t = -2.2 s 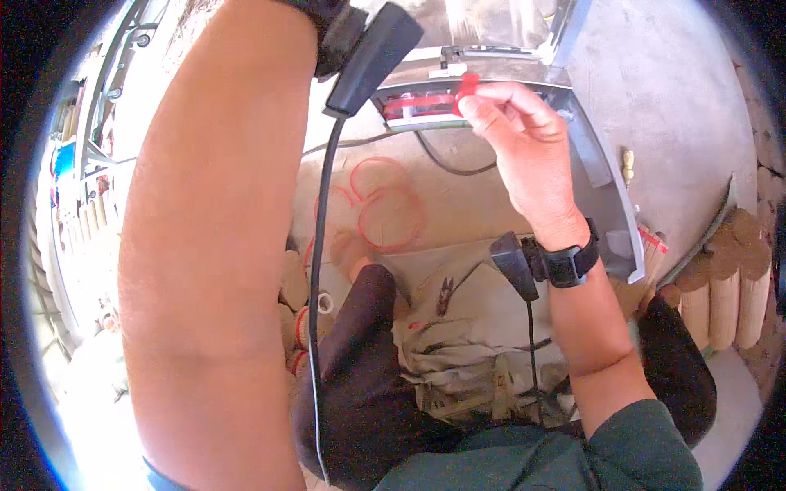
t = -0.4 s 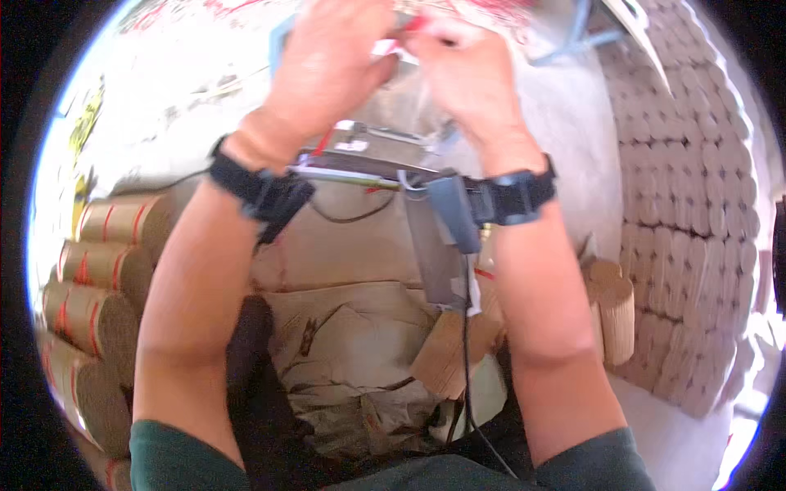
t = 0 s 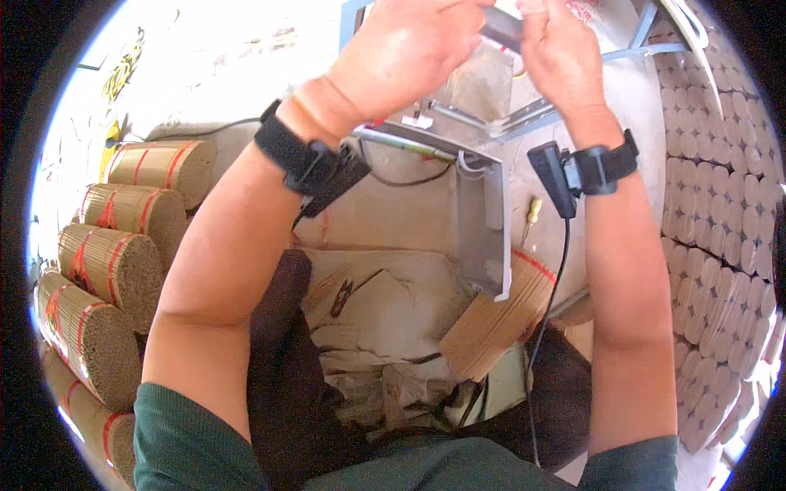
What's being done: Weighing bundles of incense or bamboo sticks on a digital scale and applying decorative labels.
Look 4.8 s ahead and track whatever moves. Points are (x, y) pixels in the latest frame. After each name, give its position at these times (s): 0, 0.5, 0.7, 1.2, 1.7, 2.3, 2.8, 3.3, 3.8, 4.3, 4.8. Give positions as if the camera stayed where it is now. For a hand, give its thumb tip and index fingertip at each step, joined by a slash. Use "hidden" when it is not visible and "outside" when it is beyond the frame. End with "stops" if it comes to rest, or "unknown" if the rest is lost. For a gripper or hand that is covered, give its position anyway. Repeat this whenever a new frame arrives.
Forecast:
grey banding machine: (448, 104) (428, 106) (427, 105) (440, 93) stops
red strapping tape: (394, 65) (319, 118) (342, 142) (353, 156) stops
left hand: (475, 37)/(485, 17) (314, 102)/(319, 101) (331, 121)/(332, 123) (355, 119)/(354, 112) (356, 115)/(354, 112) (362, 118)/(361, 111) (362, 115)/(363, 107) (361, 116)/(359, 109) (356, 111)/(355, 107) (359, 113)/(361, 104) (364, 116)/(362, 107)
right hand: (531, 1)/(533, 5) outside outside/(530, 3) outside outside outside outside outside outside stops

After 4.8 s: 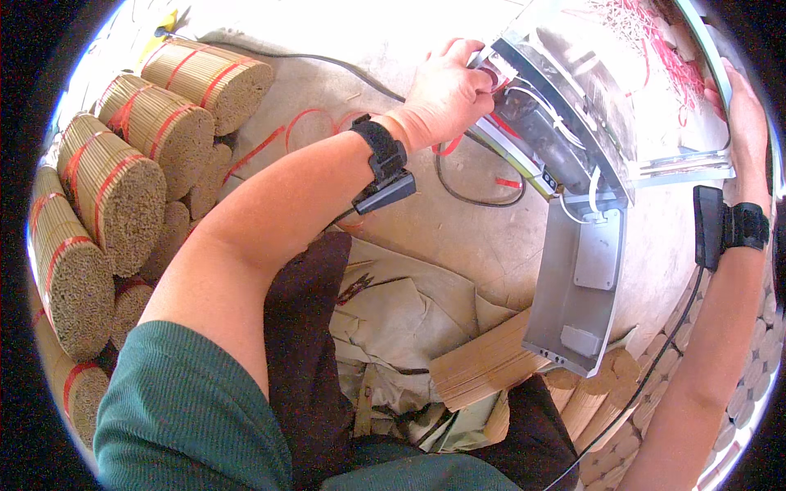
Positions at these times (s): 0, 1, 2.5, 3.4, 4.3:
red strapping tape: (451, 145) (482, 127) (480, 138) (472, 139) (473, 133)
left hand: (486, 98)/(487, 87) (496, 86)/(497, 82) (503, 85)/(506, 83) (507, 83)/(505, 77) (508, 80)/(508, 71)
right hand: (723, 66)/(716, 62) (722, 64)/(715, 51) (520, 88)/(532, 10) (525, 62)/(541, 24) (525, 59)/(533, 24)

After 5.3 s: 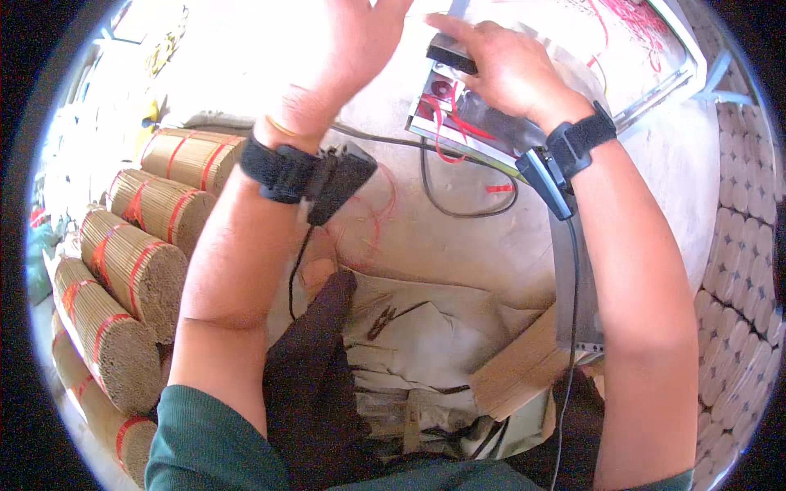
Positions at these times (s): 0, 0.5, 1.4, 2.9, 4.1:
grey banding machine: (534, 86) (548, 88) (546, 102) (570, 118) (550, 109)
left hand: outside (643, 15)/outside outside unknown
right hand: (463, 78)/(444, 25) (448, 57)/(422, 39) (672, 307)/(657, 277) (608, 163)/(585, 174) (508, 214)/(521, 199)

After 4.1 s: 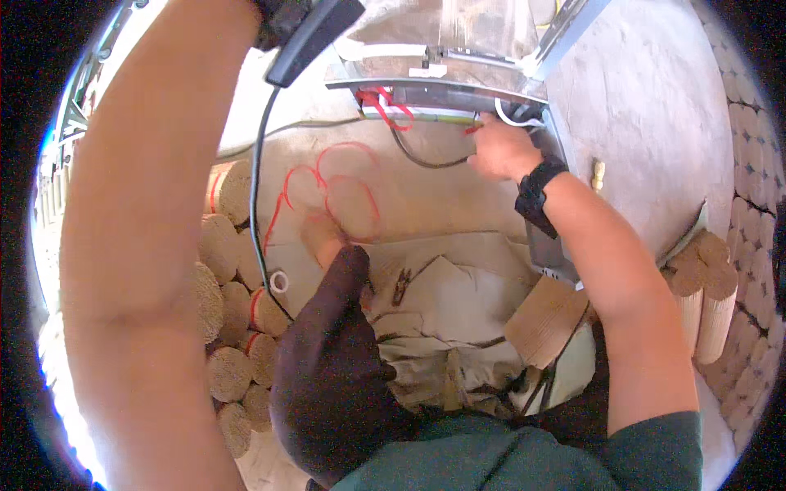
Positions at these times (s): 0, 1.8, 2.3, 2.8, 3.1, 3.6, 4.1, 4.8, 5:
right hand: (477, 162)/(491, 145) (545, 64)/(519, 85) (589, 25)/(568, 24) unknown

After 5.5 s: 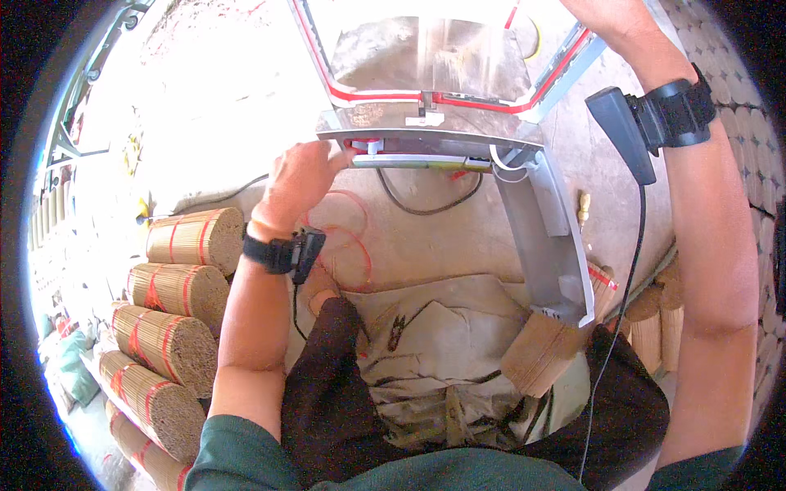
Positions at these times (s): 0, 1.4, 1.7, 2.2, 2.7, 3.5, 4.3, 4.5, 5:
grey banding machine: (432, 104) (439, 126) (450, 147) (469, 133) (469, 132) (428, 146) stops
incense stick bundle with red label: (553, 339) (553, 339) (553, 339) (553, 339) (553, 339) (563, 323) (526, 303) (503, 297) (497, 290)
left hand: (343, 159)/(338, 152) (395, 5)/outside (519, 88)/(472, 30) (487, 114)/(439, 62) (472, 105)/(434, 55) (581, 198)/(638, 149) (504, 296)/(486, 291) (502, 288)/(488, 283) (485, 286)/(478, 282)
right hand: outside outside (528, 17)/(533, 29) (541, 118)/(520, 129) (503, 141)/(484, 154) (586, 310)/(582, 315) (573, 301)/(562, 308) (546, 295)/(530, 298) (544, 280)/(515, 273)

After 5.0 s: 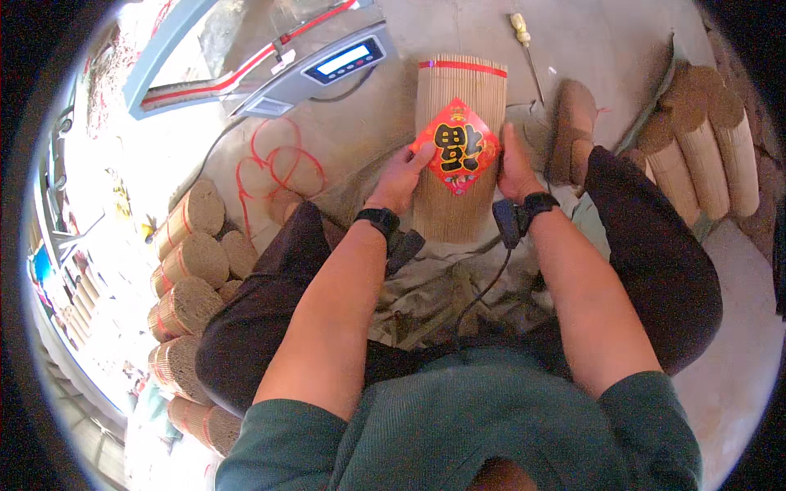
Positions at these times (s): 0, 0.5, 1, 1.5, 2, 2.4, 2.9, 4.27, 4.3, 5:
incense stick bundle with red label: (457, 147) (425, 160) hidden (331, 330) (317, 159) (264, 77) (275, 50) (267, 52) stops
left hand: (433, 144)/(435, 146) (386, 173)/(380, 150) unknown
right hand: (509, 122)/(477, 126) (504, 133)/(448, 126) unknown

